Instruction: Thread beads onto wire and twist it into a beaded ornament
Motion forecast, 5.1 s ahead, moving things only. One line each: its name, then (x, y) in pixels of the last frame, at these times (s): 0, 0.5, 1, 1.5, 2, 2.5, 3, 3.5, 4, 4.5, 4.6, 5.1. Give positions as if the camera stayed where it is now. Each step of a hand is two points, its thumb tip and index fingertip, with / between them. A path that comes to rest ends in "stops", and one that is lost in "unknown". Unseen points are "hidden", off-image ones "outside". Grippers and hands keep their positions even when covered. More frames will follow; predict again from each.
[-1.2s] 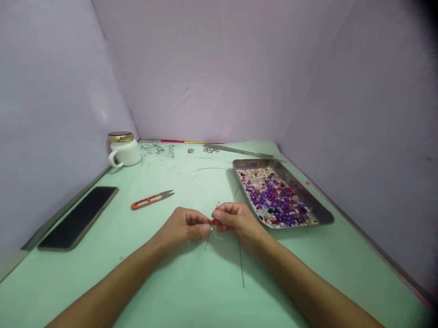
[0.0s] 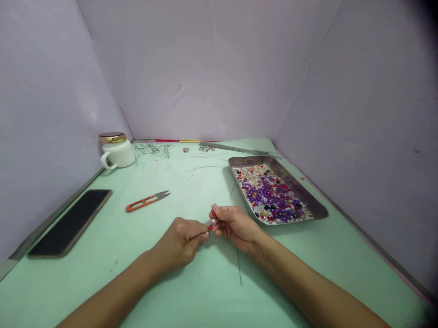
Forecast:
wire with red and white beads: (211, 224) (201, 208) (198, 207) (201, 211) (201, 214) (202, 213) (206, 213) (204, 214) (202, 214) stops
left hand: (208, 234)/(197, 254) (203, 217)/(203, 230) (202, 219)/(202, 224) (204, 220)/(203, 228) (201, 223)/(203, 233) (202, 221)/(203, 231) (200, 228)/(203, 220) (198, 225)/(196, 234) (201, 227)/(202, 223) (200, 226)/(201, 228) stops
right hand: (211, 205)/(213, 218) (208, 207)/(207, 213) (205, 223)/(205, 230) (204, 218)/(203, 224) (205, 221)/(204, 226) (204, 218)/(203, 222) (204, 217)/(208, 221) (203, 217)/(206, 221) (200, 221)/(202, 223) (201, 225)/(203, 220) (201, 225)/(202, 220) (202, 225)/(204, 224)

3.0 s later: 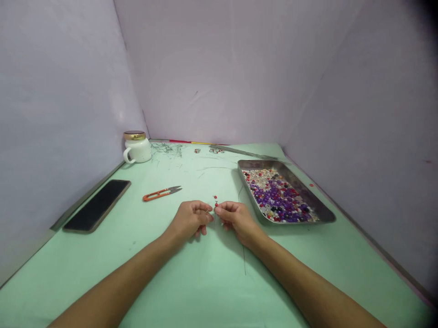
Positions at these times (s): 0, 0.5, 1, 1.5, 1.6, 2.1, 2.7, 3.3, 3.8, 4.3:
left hand: (210, 218)/(213, 212) (208, 216)/(207, 224) (211, 218)/(212, 216) (210, 218)/(211, 220) stops
right hand: (214, 208)/(218, 213) (213, 209)/(216, 213) (211, 212)/(212, 215) (211, 216)/(212, 213) (211, 217)/(212, 213) (212, 216)/(214, 216) (216, 219)/(213, 222) stops

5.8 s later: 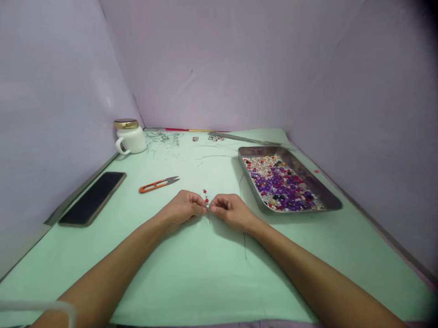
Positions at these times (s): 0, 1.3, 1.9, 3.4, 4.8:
right hand: (213, 210)/(212, 213) (210, 209)/(210, 210) (213, 212)/(211, 211) (268, 160)/(261, 157) (237, 198)/(213, 192)

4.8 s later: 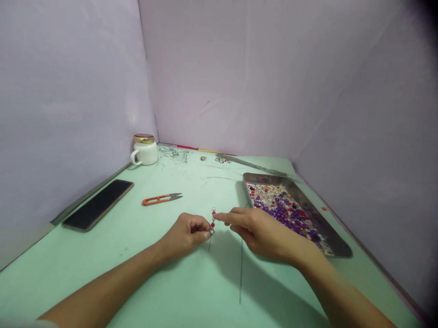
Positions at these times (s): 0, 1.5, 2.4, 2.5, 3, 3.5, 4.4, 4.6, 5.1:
wire with red and white beads: (213, 225) (207, 213) stops
metal tray of mixed beads: (291, 213) (291, 213) (291, 213) (291, 213) (291, 213) (291, 213) (291, 213) (286, 212) (297, 229)
left hand: (210, 236)/(210, 239) (210, 222)/(203, 226) (212, 224)/(206, 228) stops
right hand: (238, 226)/(214, 216) (312, 230)/(304, 224) (289, 219)/(280, 217) (288, 219)/(281, 218) (298, 208)/(291, 207) (310, 201)/(307, 202) unknown

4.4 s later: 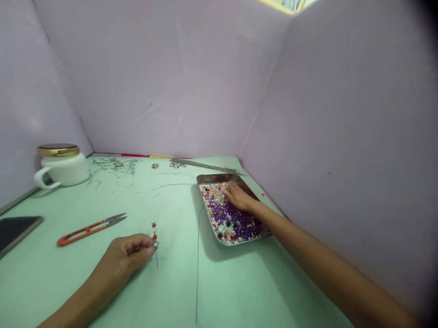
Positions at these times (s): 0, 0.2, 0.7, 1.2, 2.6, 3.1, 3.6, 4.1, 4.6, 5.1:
metal tray of mixed beads: (233, 209) (233, 209) (238, 226) (239, 266) stops

